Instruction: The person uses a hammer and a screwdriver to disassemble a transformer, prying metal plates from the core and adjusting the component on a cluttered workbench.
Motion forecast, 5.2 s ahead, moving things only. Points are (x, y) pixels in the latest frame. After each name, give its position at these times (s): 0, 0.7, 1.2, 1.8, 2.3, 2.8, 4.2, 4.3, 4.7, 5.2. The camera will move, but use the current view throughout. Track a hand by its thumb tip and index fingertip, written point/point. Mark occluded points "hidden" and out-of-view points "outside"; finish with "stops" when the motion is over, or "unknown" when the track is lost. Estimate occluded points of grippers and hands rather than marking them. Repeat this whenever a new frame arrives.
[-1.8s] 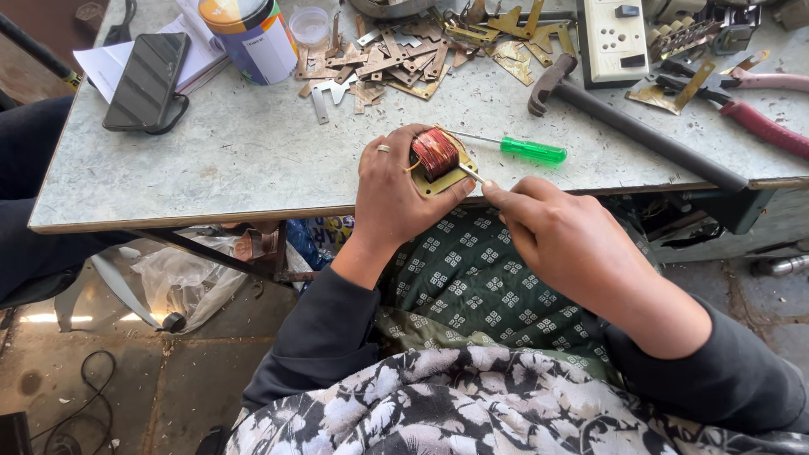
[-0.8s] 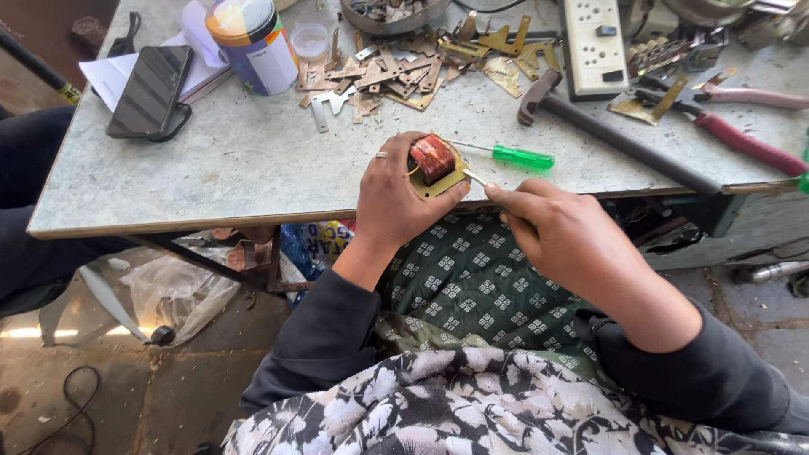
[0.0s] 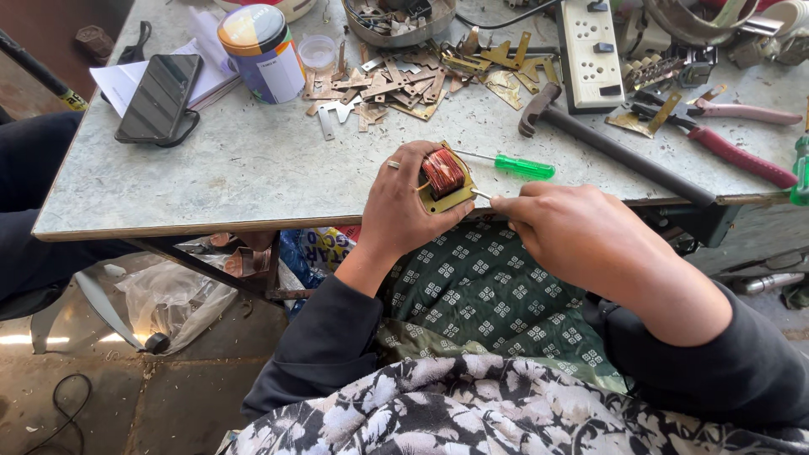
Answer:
transformer with copper coil: (445, 178) (441, 177) (444, 180) (434, 172) (431, 169) (429, 171) (429, 176) (425, 176) (416, 173) (415, 173)
green screwdriver with yellow collar: (490, 198) (492, 202) (488, 200) (482, 197) (479, 196) (479, 182) (476, 214) (475, 216) (466, 215) (457, 207)
left hand: (469, 203)/(436, 147) (467, 202)/(432, 148) (468, 201)/(436, 149) (461, 193)/(422, 144) (458, 189)/(419, 142) (456, 195)/(419, 146) (448, 207)/(428, 145) (445, 207)/(426, 144) (428, 203)/(414, 142) (435, 208)/(415, 143)
right hand: (519, 229)/(492, 203) (512, 236)/(491, 205) (512, 229)/(491, 209) (502, 232)/(481, 200) (497, 232)/(479, 196) (494, 217)/(479, 185) (485, 226)/(471, 208) (483, 229)/(468, 206) (463, 232)/(441, 209) (453, 227)/(439, 204)

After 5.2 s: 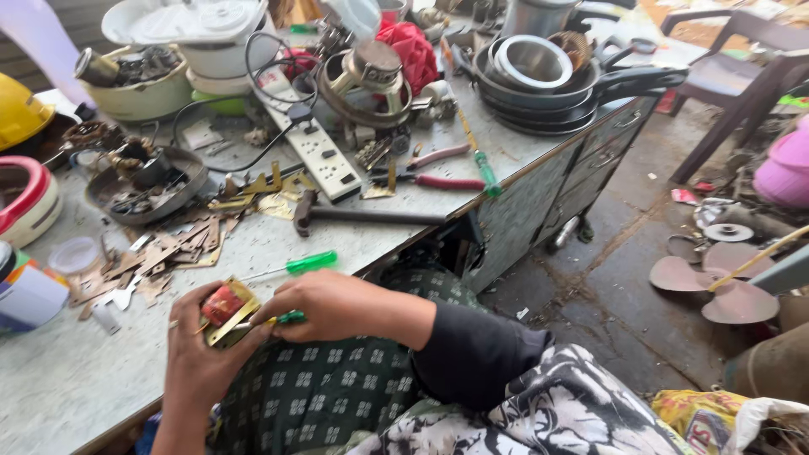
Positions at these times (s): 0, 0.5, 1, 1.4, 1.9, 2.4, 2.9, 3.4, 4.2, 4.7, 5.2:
transformer with copper coil: (227, 311) (226, 306) (226, 307) (226, 307) (224, 312) (222, 308) (235, 291) (237, 290) (234, 289) (239, 292) (235, 285)
green screwdriver with yellow collar: (277, 320) (329, 299) (389, 293) (400, 293) (396, 302) (393, 308) (389, 314) (391, 315) (388, 316) (388, 319) (392, 311)
left hand: (264, 330)/(214, 286) (232, 297)/(201, 276) (217, 287)/(201, 281) (219, 283)/(151, 273) (222, 309)/(159, 272) (212, 314)/(167, 283) (245, 297)/(184, 280) (234, 290)/(185, 262) (218, 281)/(182, 272) (221, 292)/(185, 260) (174, 295)/(161, 255)
right hand: (283, 339)/(259, 327) (331, 314)/(311, 291) (391, 308)/(373, 282) (401, 306)/(385, 281) (397, 314)/(381, 292) (395, 320)/(379, 298) (390, 327)/(373, 305) (392, 329)/(375, 306) (390, 329)/(375, 308) (390, 331)/(374, 309) (396, 325)/(383, 306)

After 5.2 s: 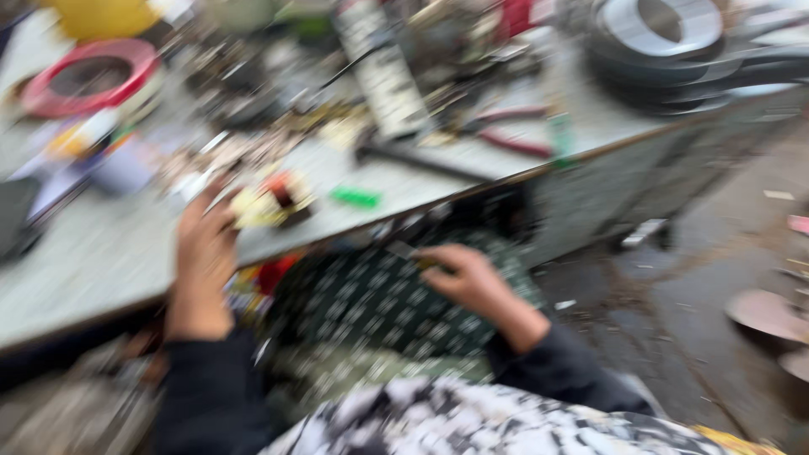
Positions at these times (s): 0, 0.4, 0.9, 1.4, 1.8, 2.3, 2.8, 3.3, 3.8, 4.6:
green screwdriver with yellow collar: (426, 262) (435, 260) (434, 262) (396, 242) (321, 220) (341, 213) (340, 207) (345, 202) (370, 233) (349, 215)
brass-colored lamination plate: (252, 207) (210, 227) (263, 183) (311, 143) stops
left hand: (234, 194)/(230, 155) (196, 198)/(194, 166) (275, 126)/(221, 93) (293, 205)/(283, 164) (295, 198)/(287, 169) (302, 197)/(290, 164) (303, 196)/(283, 168) (319, 236)/(268, 159) (330, 232)/(288, 171) (333, 226)/(296, 172)
right hand: (426, 276)/(418, 254) (434, 272)/(426, 248) (434, 273)/(426, 252) (390, 257)/(391, 241) (323, 226)/(300, 199) (337, 212)/(325, 201) (324, 212)/(319, 197) (332, 214)/(336, 193) (379, 246)/(356, 216) (360, 236)/(345, 209)

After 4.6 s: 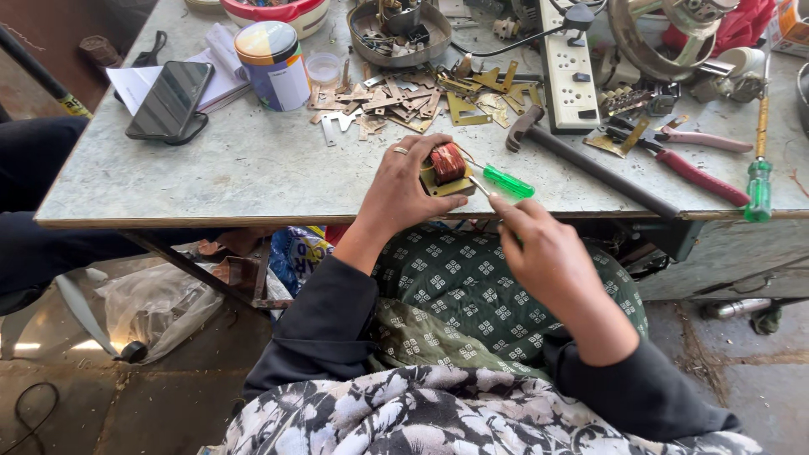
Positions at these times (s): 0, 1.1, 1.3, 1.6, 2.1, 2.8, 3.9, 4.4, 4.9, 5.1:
green screwdriver with yellow collar: (494, 201) (488, 192) (492, 201) (505, 203) (479, 192) (510, 154) (519, 203) (513, 208) (514, 182) (505, 178)
left hand: (465, 204)/(447, 139) (462, 191)/(443, 134) (461, 197)/(445, 138) (463, 205)/(452, 145) (461, 202)/(445, 142) (436, 173)/(416, 124) (442, 190)/(443, 146) (446, 199)/(450, 156) stops
right hand: (499, 226)/(491, 193) (491, 222)/(486, 189) (499, 227)/(491, 197) (508, 222)/(492, 194) (485, 218)/(479, 183) (512, 177)/(506, 155) (526, 223)/(515, 197) (533, 220)/(514, 199) (537, 189)/(509, 177) (527, 180)/(507, 174)

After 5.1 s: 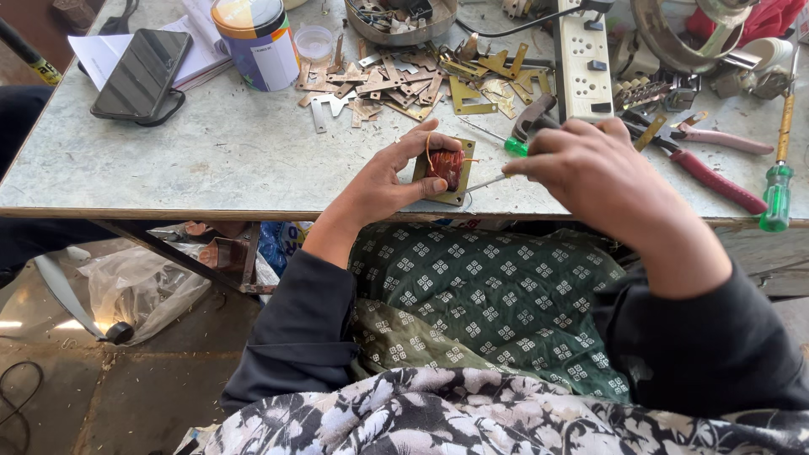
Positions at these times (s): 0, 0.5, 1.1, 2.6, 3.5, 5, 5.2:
green screwdriver with yellow collar: (509, 174) (518, 172) (541, 179) (533, 196) (549, 215) (501, 175) (509, 173)
left hand: (447, 192)/(456, 150) (447, 191)/(454, 149) (450, 187)/(456, 149) (446, 192)/(459, 153) (443, 200)/(434, 129) (476, 196)/(469, 144) (468, 176)/(462, 137)
right hand: (533, 178)/(511, 170) (528, 180)/(507, 170) (531, 200)/(496, 189) (543, 201)/(518, 191) (529, 228)/(512, 201) (522, 177)/(513, 161) (527, 154)/(524, 140)

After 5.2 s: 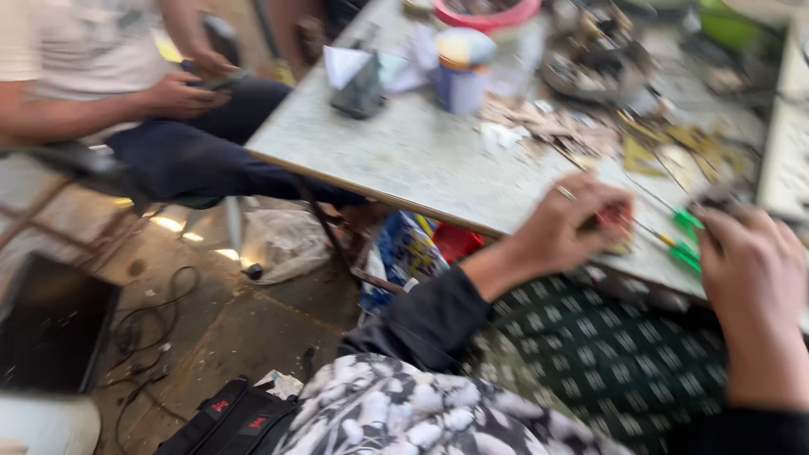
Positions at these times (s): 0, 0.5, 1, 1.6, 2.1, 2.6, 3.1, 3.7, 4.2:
transformer with copper coil: (613, 222) (602, 230) (597, 238) (603, 239) (604, 242) (602, 232) (598, 222) stops
translucent green screwdriver: (686, 221) (751, 286) (712, 283) (672, 264) (657, 256) (655, 285) (676, 301) (728, 235) (711, 250)
left hand: (624, 236)/(631, 197) (608, 238)/(628, 213) (583, 236)/(611, 231) (611, 251)/(618, 239) (611, 252)/(618, 238) (617, 224)/(625, 215) (603, 259)/(622, 191) (556, 192)/(556, 141) (602, 264)/(596, 195)
right hand: (696, 234)/(697, 220) (745, 292)/(741, 268) (696, 305)/(674, 276) (686, 280)/(661, 260) (681, 272)/(649, 253) (656, 294)/(642, 275) (668, 306)/(661, 279) (733, 252)/(723, 220) (675, 276)/(682, 249)

